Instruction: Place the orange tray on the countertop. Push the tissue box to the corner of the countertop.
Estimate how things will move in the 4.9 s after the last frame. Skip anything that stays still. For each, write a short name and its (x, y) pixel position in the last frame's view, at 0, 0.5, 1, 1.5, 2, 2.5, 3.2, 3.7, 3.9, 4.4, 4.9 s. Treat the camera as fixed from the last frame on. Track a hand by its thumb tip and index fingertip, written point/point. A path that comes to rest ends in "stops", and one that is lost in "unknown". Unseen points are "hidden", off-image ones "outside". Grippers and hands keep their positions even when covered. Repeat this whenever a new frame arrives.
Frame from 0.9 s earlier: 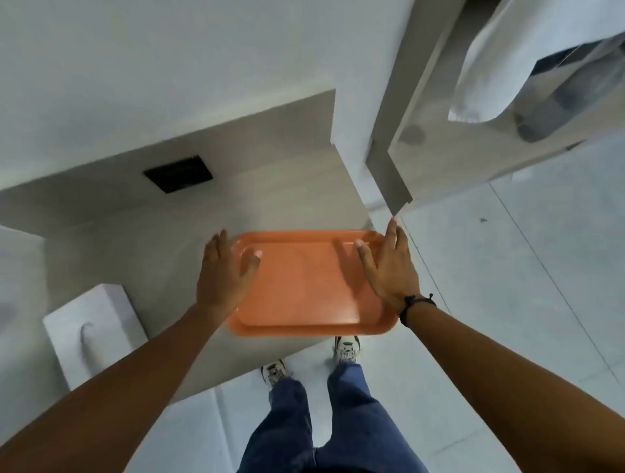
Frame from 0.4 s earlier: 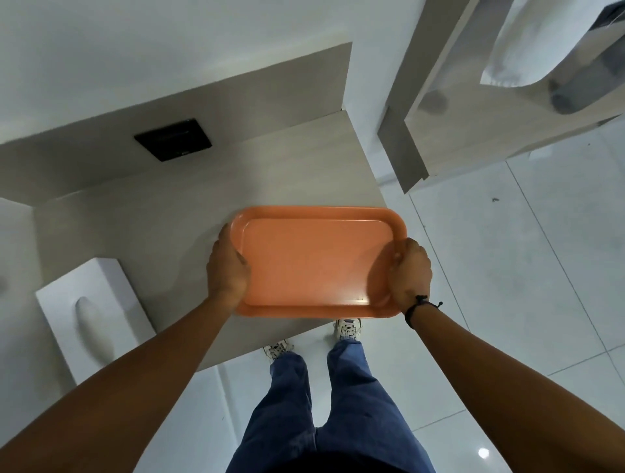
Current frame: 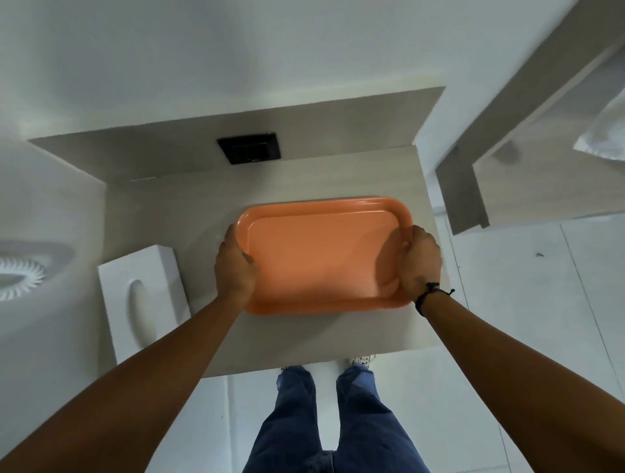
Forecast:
orange plastic tray: (324, 256) (295, 239) (292, 236) (292, 224) (290, 205) stops
white tissue box: (145, 305) (145, 305) (145, 305) (145, 305) (145, 305) (134, 313) (137, 312) (127, 257) (124, 239) (122, 232) (121, 229)
left hand: (239, 254)/(229, 224) (212, 239)/(198, 214) (266, 316)/(241, 287) (273, 305)/(240, 273) (273, 284)/(238, 252) (202, 295)/(148, 275) (181, 317)/(119, 305) (162, 268)/(110, 245) (158, 252)/(108, 227) (141, 266)/(95, 246) (152, 280)/(108, 272)
right hand: (413, 244)/(407, 241) (378, 223)/(371, 220) (342, 308)/(349, 273) (341, 295)/(347, 266) (338, 275)/(343, 243) (238, 308)/(230, 270) (209, 323)/(204, 281) (209, 321)/(204, 280) (209, 323)/(203, 281) (160, 293)/(174, 255) (141, 249)/(157, 247)

